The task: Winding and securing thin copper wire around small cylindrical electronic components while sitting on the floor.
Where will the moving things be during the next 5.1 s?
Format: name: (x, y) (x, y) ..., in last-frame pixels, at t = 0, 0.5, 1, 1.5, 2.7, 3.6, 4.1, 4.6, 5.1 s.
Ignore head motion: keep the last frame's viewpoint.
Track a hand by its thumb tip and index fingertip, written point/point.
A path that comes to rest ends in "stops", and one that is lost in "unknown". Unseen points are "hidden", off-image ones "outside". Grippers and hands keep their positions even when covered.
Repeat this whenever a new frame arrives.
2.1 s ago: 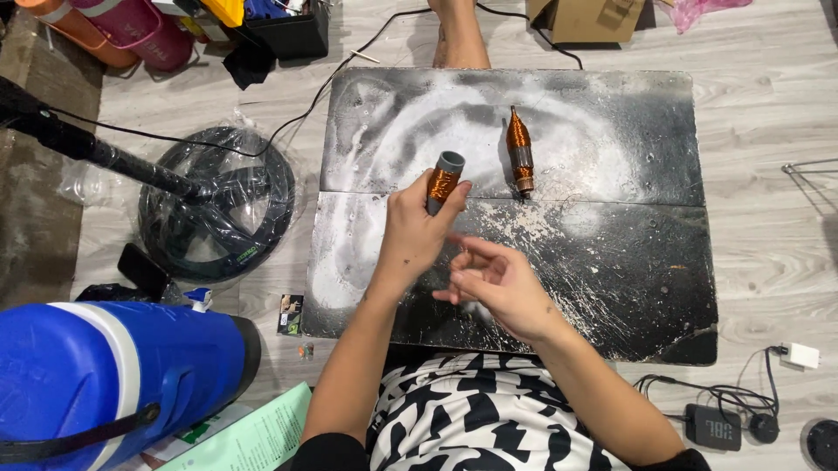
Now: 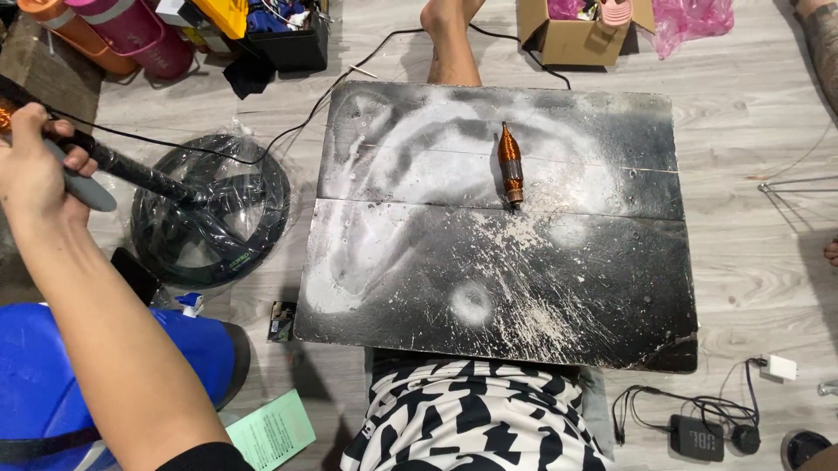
gray tube wound with copper wire: (39, 150) (80, 126) (361, 175) (480, 209) (476, 265) (456, 241) (469, 273) (469, 254) (461, 235)
left hand: (31, 111)/(35, 120) (90, 91)/(87, 104) (389, 180)/(381, 177) (504, 231)/(489, 208) (479, 275)/(461, 267) (457, 254)/(446, 254) (467, 282)/(458, 282) (473, 265)/(468, 265) (469, 245)/(456, 250)

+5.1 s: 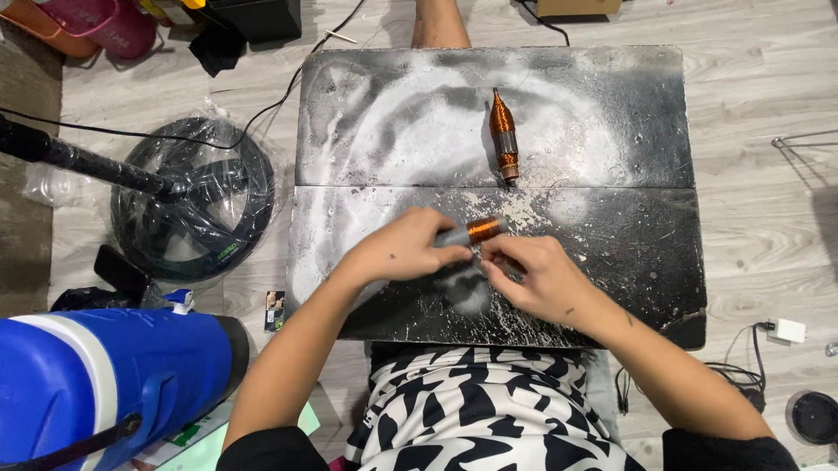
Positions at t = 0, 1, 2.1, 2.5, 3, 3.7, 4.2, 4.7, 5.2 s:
gray tube wound with copper wire: (456, 237) (464, 286) (459, 212) (460, 216) (464, 241) (463, 246) (467, 243) (454, 238) (456, 240)
left hand: (464, 249)/(451, 252) (463, 301)/(462, 295) (480, 217)/(482, 205) (482, 203)/(490, 203) (478, 211)/(489, 219) (479, 223)/(486, 231) (487, 226)/(490, 235) (485, 228)/(484, 233) (492, 255)/(485, 247)
right hand: (490, 261)/(481, 257) (502, 253)/(495, 247) (526, 241)/(526, 221) (520, 253)/(512, 248) (520, 265)/(505, 249) (606, 210)/(597, 232) (626, 215)/(596, 211) (600, 224)/(599, 234) (531, 260)/(529, 250)

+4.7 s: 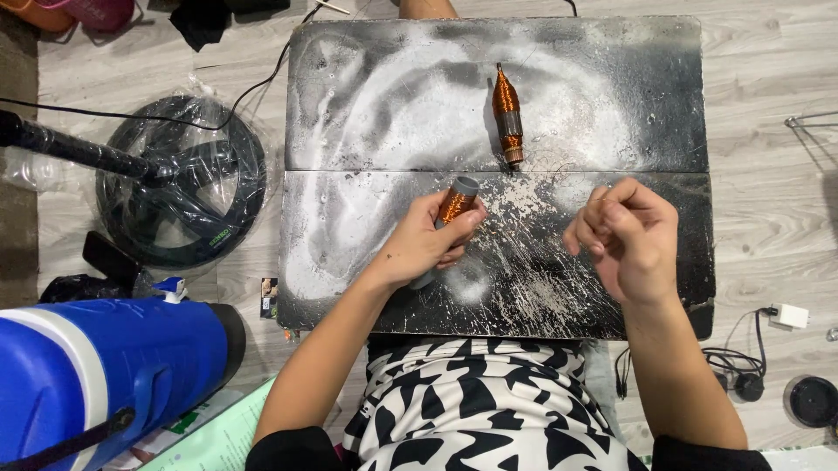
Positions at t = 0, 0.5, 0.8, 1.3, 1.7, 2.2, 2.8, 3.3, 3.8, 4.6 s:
gray tube wound with copper wire: (445, 222) (448, 225) (448, 231) (451, 218) (453, 219) (441, 211) (442, 206) (444, 200) (454, 213) (450, 217)
left hand: (479, 211)/(479, 216) (487, 241)/(480, 231) (489, 255)/(492, 237) (489, 250)/(482, 248) (488, 241)/(482, 240) (472, 231)/(467, 233) (465, 224)/(465, 224) (471, 205)/(475, 202) (480, 214)/(480, 210) (476, 217)/(475, 194)
right hand: (607, 205)/(605, 215) (530, 246)/(528, 236) (515, 251)/(505, 246) (504, 254)/(501, 250) (498, 232)/(495, 226) (497, 229)/(494, 224) (499, 219)/(497, 217) (490, 215)/(492, 213) (493, 204)/(488, 202) (500, 209)/(498, 198)

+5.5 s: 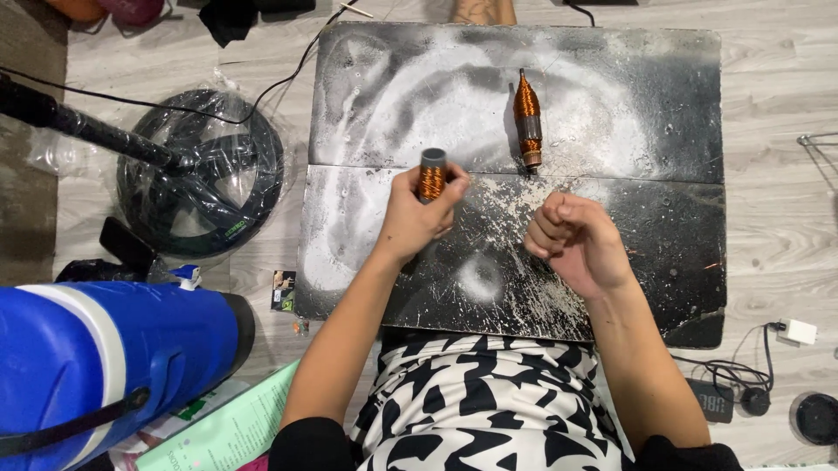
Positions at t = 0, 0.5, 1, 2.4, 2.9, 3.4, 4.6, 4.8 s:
left hand: (465, 181)/(466, 179) (450, 164)/(451, 175) (463, 177)/(463, 187) (457, 173)/(455, 183) (460, 175)/(453, 190) (459, 176)/(452, 191) (439, 160)/(442, 170) (439, 159)/(444, 171)
right hand: (560, 206)/(559, 219) (632, 187)/(630, 212) (632, 169)/(637, 189) (624, 228)/(619, 195) (656, 171)/(642, 163) (642, 213)/(649, 188) (681, 204)/(655, 184) (673, 199)/(664, 187)

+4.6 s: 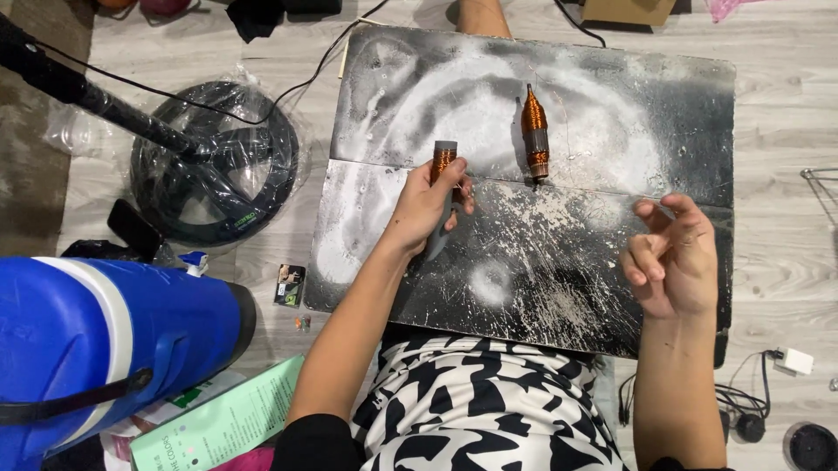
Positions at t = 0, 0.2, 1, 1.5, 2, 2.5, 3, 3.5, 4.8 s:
right hand: (698, 220)/(673, 199) (689, 215)/(681, 203) (684, 224)/(675, 188) (584, 208)/(588, 183) (625, 205)/(623, 199) (676, 204)/(675, 212) (720, 203)/(727, 167) (733, 191)/(723, 176) (714, 175)/(741, 163)

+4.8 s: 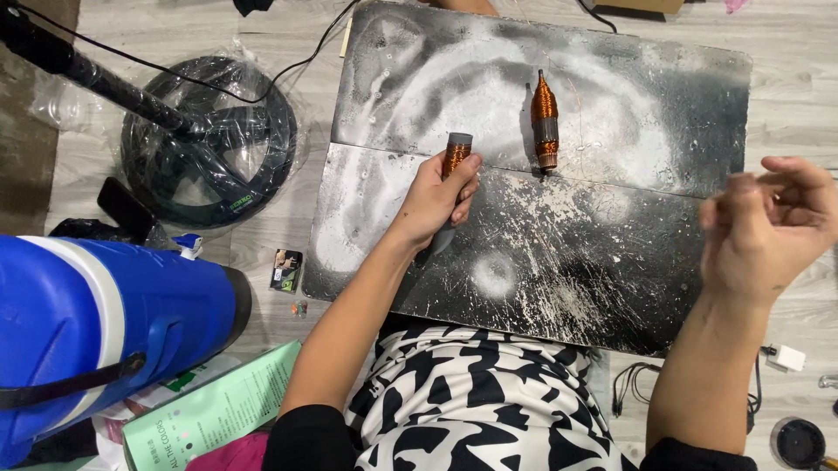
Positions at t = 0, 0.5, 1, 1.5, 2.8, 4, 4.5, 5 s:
gray tube wound with copper wire: (450, 188) (452, 189) (449, 189) (445, 183) (440, 185) (437, 181) (380, 189) (475, 207)
left hand: (479, 160)/(471, 172) (482, 162)/(473, 174) (478, 159)/(470, 173) (474, 156)/(463, 174) (469, 159)/(461, 174) (469, 160)/(464, 170) (411, 162)/(407, 181) (498, 210)/(497, 218)
right hand: (742, 176)/(773, 164) (789, 205)/(794, 169) (753, 212)/(777, 194) (749, 228)/(774, 194) (722, 214)/(734, 200) (729, 290)/(728, 211) unknown

